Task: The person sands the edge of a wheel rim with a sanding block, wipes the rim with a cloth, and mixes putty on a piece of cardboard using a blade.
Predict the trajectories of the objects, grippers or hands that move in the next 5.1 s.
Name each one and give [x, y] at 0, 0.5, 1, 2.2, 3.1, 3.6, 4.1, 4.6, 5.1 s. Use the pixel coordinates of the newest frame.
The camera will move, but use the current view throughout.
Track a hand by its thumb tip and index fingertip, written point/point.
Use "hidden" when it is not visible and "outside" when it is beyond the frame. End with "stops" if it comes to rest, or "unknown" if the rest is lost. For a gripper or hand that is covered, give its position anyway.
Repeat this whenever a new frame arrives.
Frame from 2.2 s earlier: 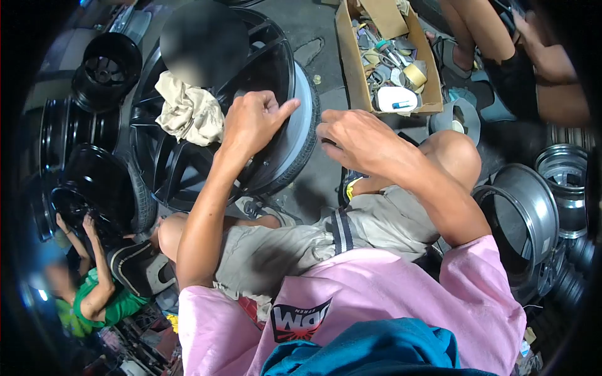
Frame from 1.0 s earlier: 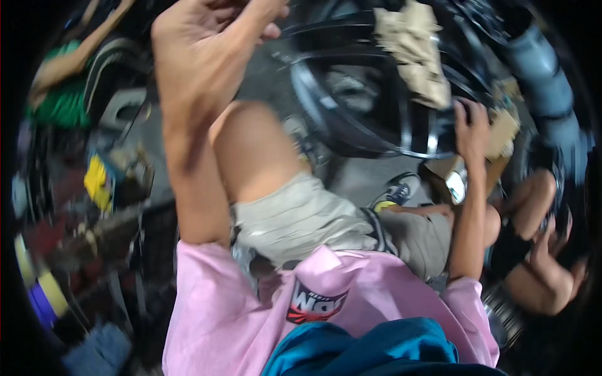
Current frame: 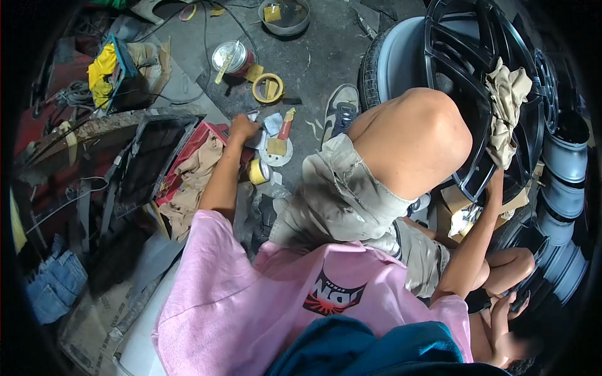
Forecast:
tan folded sandpaper piece: hidden hidden [283, 110] [488, 252] [502, 229] [495, 223] [498, 230] stops
left hand: [264, 123]/[254, 124] [258, 138]/[248, 133] [277, 111]/[276, 113] [472, 242]/[471, 236] [515, 214]/[511, 198] unknown
right hand: [481, 159]/[484, 145] [480, 162]/[490, 146] [485, 154]/[490, 140] [487, 248]/[488, 249] [498, 227]/[502, 230] [492, 221]/[496, 222] [495, 228]/[500, 227] [498, 225]/[496, 218] [499, 224]/[498, 223]

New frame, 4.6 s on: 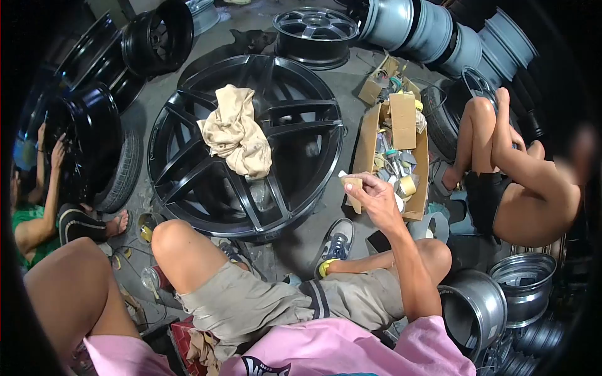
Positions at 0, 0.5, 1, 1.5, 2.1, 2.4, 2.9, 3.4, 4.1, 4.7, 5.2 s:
tan folded sandpaper piece: [352, 189] [355, 181] [367, 186] [351, 188] [348, 183] stops
right hand: [346, 186]/[344, 181] [349, 181]/[352, 179] [358, 185]/[369, 181] [342, 189]/[349, 181] [342, 186]/[343, 174] [343, 186]/[342, 172] [339, 194]/[331, 174] [340, 197]/[331, 174] [341, 199]/[331, 175] [342, 199]/[331, 174] [339, 195]/[332, 173]

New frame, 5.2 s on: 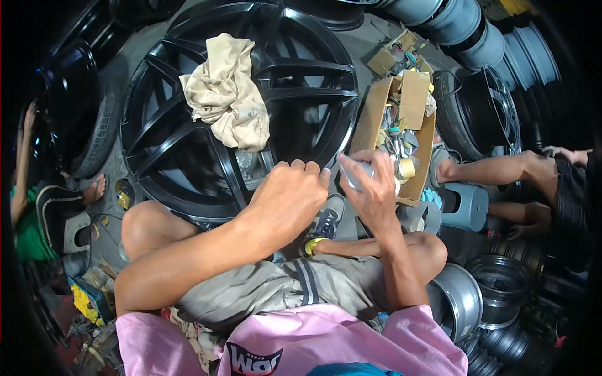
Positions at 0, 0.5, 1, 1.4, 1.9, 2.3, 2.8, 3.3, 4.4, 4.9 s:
tan folded sandpaper piece: [356, 172] [355, 171] [350, 178] [357, 169] [357, 170] [361, 165] [367, 162] [357, 158] stops
left hand: [305, 195]/[320, 169] [304, 195]/[321, 170] [303, 196]/[319, 171] [304, 197]/[320, 171] [304, 196]/[320, 170] [303, 197]/[322, 171] [318, 176]/[340, 152] [307, 190]/[320, 173] [308, 194]/[322, 175] [311, 192]/[325, 173]
right hand: [345, 181]/[342, 157] [343, 169]/[345, 153] [339, 176]/[339, 159] [347, 179]/[345, 155] [344, 184]/[342, 158] [352, 170]/[355, 149] [360, 161]/[364, 166] [348, 157]/[347, 157] [345, 158]/[346, 166] [342, 161]/[344, 166]

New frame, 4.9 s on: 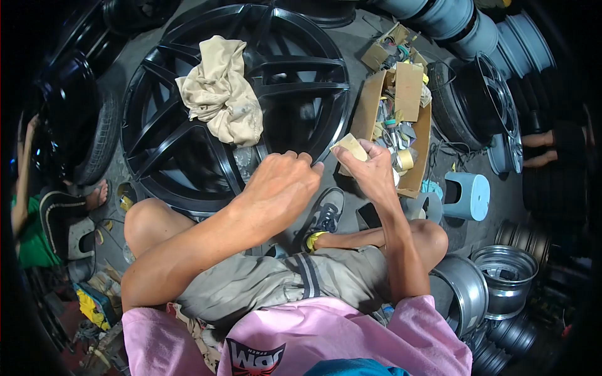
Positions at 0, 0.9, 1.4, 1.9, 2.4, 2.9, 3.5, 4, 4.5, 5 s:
tan folded sandpaper piece: [349, 150] [346, 151] [347, 150] [345, 152] [346, 151] [380, 153] [388, 156] [357, 158] [336, 157] [330, 164]
left hand: [305, 181]/[319, 163] [306, 181]/[317, 165] [305, 182]/[318, 165] [303, 183]/[316, 165] [308, 180]/[315, 168] [336, 159]/[303, 158] [313, 181]/[290, 163] [305, 153]/[284, 149] [285, 161]/[263, 155] [279, 156]/[259, 150]
right hand: [336, 151]/[338, 156] [334, 153]/[341, 157] [337, 153]/[343, 156] [336, 154]/[345, 158] [336, 154]/[343, 158] [371, 149]/[374, 156] [375, 156]/[395, 144] [347, 162]/[351, 143] [329, 166]/[336, 136] [326, 173]/[332, 147]

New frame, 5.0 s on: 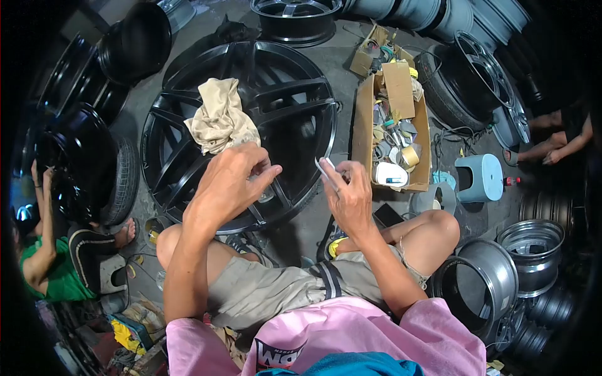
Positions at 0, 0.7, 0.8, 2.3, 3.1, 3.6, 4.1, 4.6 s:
tan folded sandpaper piece: [327, 172] [328, 162] [324, 166] [329, 165] [368, 144] [361, 159] [358, 164] [349, 160]
left hand: [278, 172]/[261, 170] [278, 176]/[264, 173] [277, 176]/[263, 174] [276, 179]/[260, 178] [299, 181]/[282, 181] [329, 157]/[306, 165] [329, 148]/[316, 161] [327, 153]/[313, 161]
right hand: [327, 181]/[326, 157] [330, 180]/[327, 154] [333, 171]/[328, 153] [327, 173]/[325, 151] [362, 151]/[362, 144] [359, 161]/[357, 154] [354, 158]/[351, 158] [342, 163]/[346, 157]

